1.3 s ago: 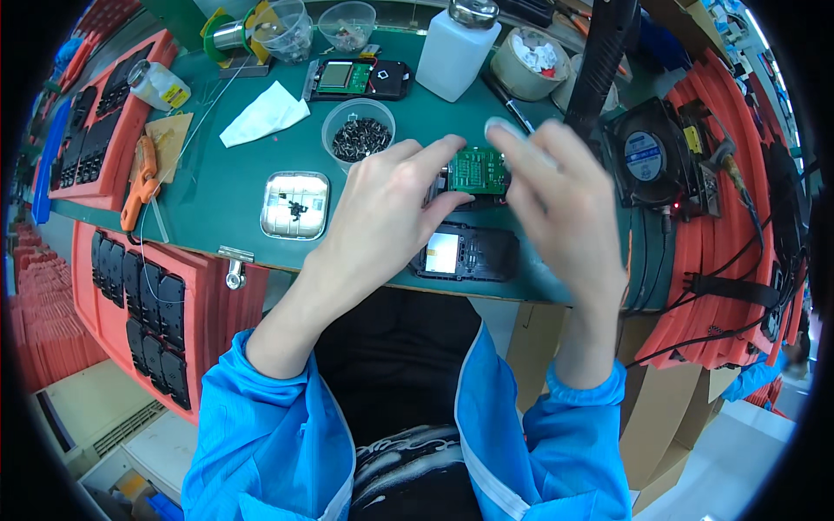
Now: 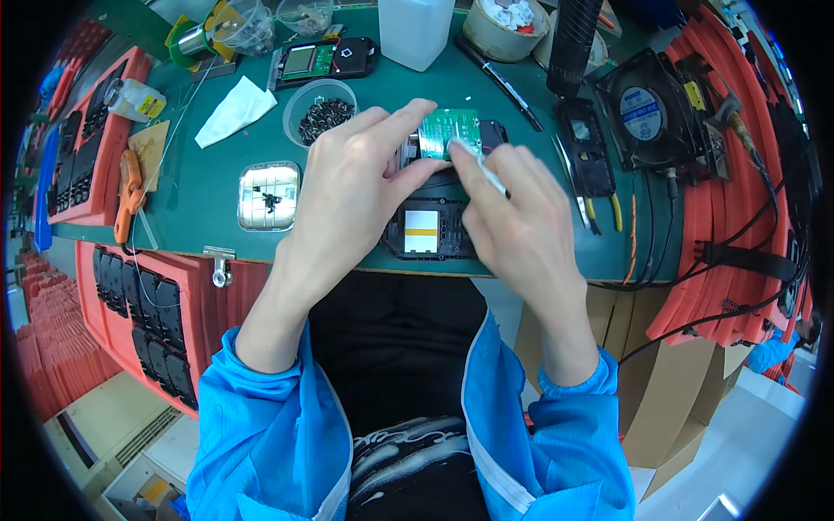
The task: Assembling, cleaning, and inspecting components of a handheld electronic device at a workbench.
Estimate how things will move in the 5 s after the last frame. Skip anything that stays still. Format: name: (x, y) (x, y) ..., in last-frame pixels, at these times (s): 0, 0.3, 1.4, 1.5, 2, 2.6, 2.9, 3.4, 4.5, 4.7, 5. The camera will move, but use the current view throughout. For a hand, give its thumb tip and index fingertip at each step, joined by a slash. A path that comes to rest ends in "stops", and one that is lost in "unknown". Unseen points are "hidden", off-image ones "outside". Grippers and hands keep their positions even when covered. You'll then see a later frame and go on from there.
green circuit board: (448, 134) (447, 135) (448, 135) (450, 137) (448, 135) (446, 133) (444, 130) (450, 132) (463, 138) (464, 134) (462, 144)
white cleaning wipe: (482, 167) (482, 173) (483, 139) (483, 144) (482, 139) (484, 137) (491, 174) outside (352, 67) stops
right hand: (488, 197)/(462, 146) (482, 204)/(459, 154) (488, 181)/(461, 125) (485, 186)/(457, 131) (488, 180)/(459, 125) (487, 173)/(460, 117) (500, 200)/(473, 153) outside (494, 120)/(489, 132) (501, 122)/(496, 137) (500, 141)/(496, 141)

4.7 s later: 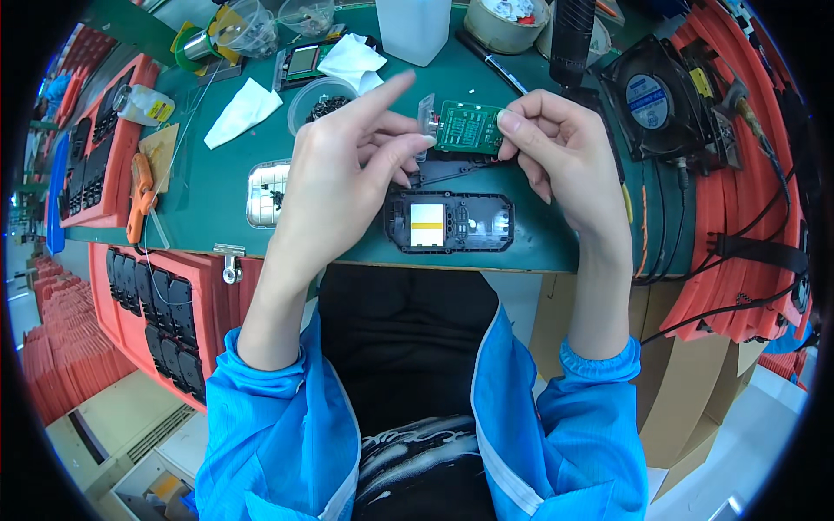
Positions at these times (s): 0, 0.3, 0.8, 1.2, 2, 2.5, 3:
green circuit board: (468, 128) (465, 138) (477, 160) (463, 166) (450, 175) (435, 228) (435, 227)
black back cover with speaker: (461, 162) (461, 162) (461, 162) (461, 162) (461, 162) (436, 162) (436, 160)
left hand: (421, 144)/(425, 98) (429, 140)/(435, 122) (439, 171)/(450, 153) (425, 192)/(444, 150) (402, 212)/(420, 169) (399, 268)/(417, 222) (398, 265)/(419, 222)
right hand: (503, 114)/(500, 130) (503, 133)/(499, 134) (508, 163)/(511, 149) (493, 249)/(518, 216) (489, 255)/(504, 227) (488, 256)/(501, 224) unknown

